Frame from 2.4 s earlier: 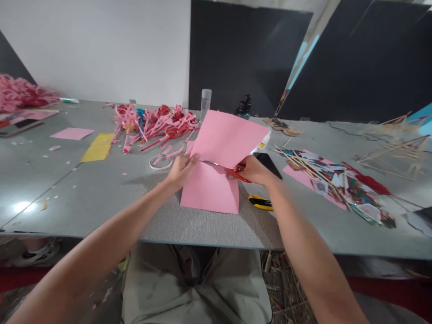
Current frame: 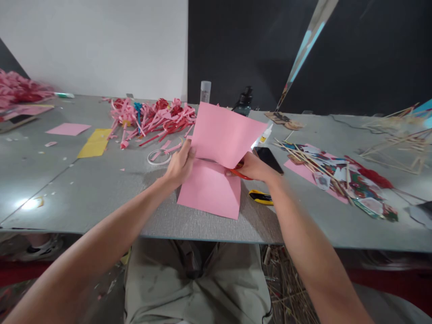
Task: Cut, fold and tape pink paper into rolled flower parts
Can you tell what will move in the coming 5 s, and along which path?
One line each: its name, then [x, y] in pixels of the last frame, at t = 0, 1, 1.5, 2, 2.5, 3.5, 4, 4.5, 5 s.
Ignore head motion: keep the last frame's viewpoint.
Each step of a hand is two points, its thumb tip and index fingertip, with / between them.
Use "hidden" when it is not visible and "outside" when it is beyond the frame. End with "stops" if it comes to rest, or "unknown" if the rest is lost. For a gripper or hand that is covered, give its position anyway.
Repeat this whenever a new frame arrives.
red and yellow scissors: hidden hidden [235, 172] [233, 168] [230, 164] [228, 165] [228, 167] [228, 168] [235, 157]
pink paper rectangle: [226, 135] [227, 136] [226, 137] [228, 133] [229, 133] [209, 146] stops
left hand: [195, 149]/[197, 148] [196, 151]/[199, 142] [194, 148]/[198, 149] [191, 149]/[194, 151] [193, 149]/[196, 150] [192, 151]/[195, 155] [194, 151]/[188, 160] [193, 152]/[188, 160] [197, 154]/[191, 163]

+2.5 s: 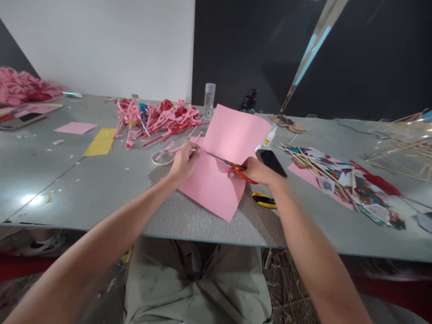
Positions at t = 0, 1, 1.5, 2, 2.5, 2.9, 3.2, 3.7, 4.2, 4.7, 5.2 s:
red and yellow scissors: [234, 167] [231, 167] [231, 169] [231, 170] [238, 159] [245, 150] [243, 153] [248, 152] [243, 159] [242, 159] [242, 152]
pink paper square: [213, 184] [211, 187] [212, 188] [212, 189] [212, 195] [217, 193] [220, 181] [213, 197] [210, 187] [211, 180] [220, 154]
pink paper rectangle: [234, 135] [213, 148] stops
left hand: [197, 151]/[199, 151] [196, 152]/[199, 156] [198, 152]/[192, 161] [197, 153]/[192, 161] [201, 155]/[195, 164] [208, 162]/[204, 166] [204, 156]/[202, 160] [206, 167]/[206, 169] [204, 158]/[205, 158] [203, 156]/[204, 156] [193, 151]/[193, 148]
right hand: [227, 176]/[232, 173] [226, 175]/[227, 177] [225, 175]/[224, 176] [226, 177]/[224, 177] [228, 165]/[231, 169] [247, 161]/[246, 159] [243, 160]/[245, 163] [247, 156]/[249, 156] [245, 160]/[251, 158] [243, 155]/[242, 159] [239, 156]/[239, 160]

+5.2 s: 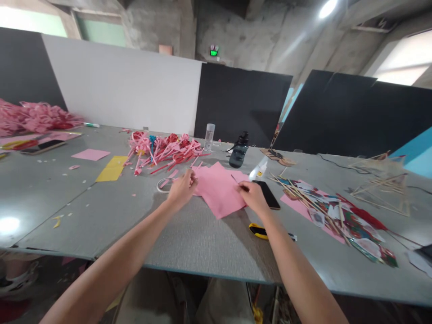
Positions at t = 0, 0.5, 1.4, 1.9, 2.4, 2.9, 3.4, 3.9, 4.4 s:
red and yellow scissors: [238, 184] [238, 194] stops
pink paper square: [220, 189] [232, 178] [234, 176] [240, 184] [268, 199] stops
long pink paper strip: hidden hidden [196, 187] [196, 187] [197, 187] [195, 188] [191, 172] stops
left hand: [195, 181]/[195, 178] [185, 185]/[188, 181] [183, 180]/[185, 174] [181, 176]/[183, 180] [192, 183]/[197, 180] [199, 179]/[200, 180] [200, 179]/[201, 184] [202, 183]/[201, 183] [202, 179]/[199, 185]
right hand: [236, 187]/[235, 190] [252, 178]/[250, 184] [253, 177]/[251, 182] [255, 181]/[259, 174] [224, 196]/[217, 194] [230, 187]/[225, 188] [239, 182]/[233, 182] [241, 187]/[246, 176] [238, 192]/[234, 183]

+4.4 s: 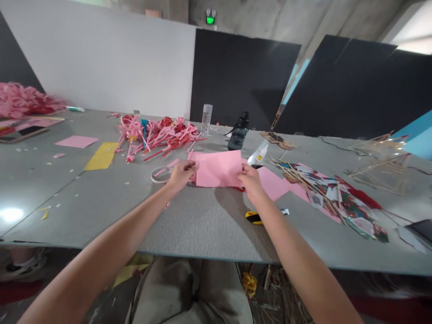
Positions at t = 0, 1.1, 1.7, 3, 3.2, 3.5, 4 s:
pink paper square: [271, 184] [271, 184] [255, 168] [273, 178] [281, 182] [275, 187] [261, 187]
pink paper rectangle: [218, 169] [213, 173] [214, 169] [213, 179] [215, 182] [217, 185] [215, 183]
left hand: [199, 165]/[197, 171] [201, 166]/[197, 171] [200, 167]/[196, 165] [194, 171]/[188, 175] [195, 173]/[190, 176] [195, 176]/[193, 177] [192, 176]/[194, 175]
right hand: [237, 177]/[234, 168] [229, 180]/[228, 168] [234, 176]/[236, 166] [269, 170]/[264, 169] [288, 168]/[268, 172] [292, 167]/[269, 169] [275, 164]/[268, 172]

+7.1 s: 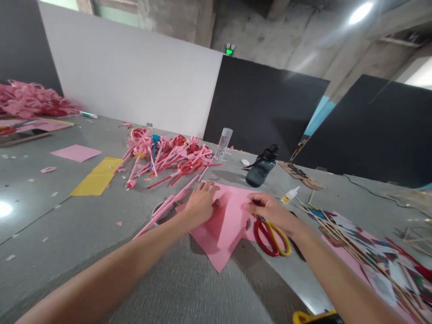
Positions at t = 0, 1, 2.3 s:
pink paper square: [234, 216] hidden [220, 173]
pink paper rectangle: [211, 238] [222, 233] hidden
left hand: [212, 201]/[219, 191] [210, 197]/[205, 187] unknown

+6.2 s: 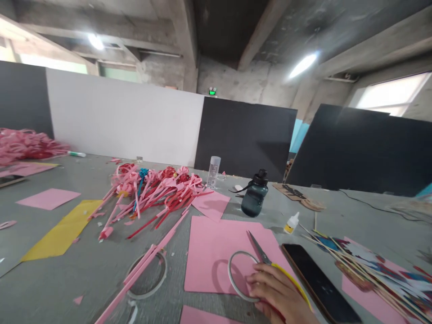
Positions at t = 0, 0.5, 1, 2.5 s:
right hand: [256, 303]/[246, 296] [257, 303]/[247, 298] [264, 294]/[249, 290] [266, 284]/[260, 282]

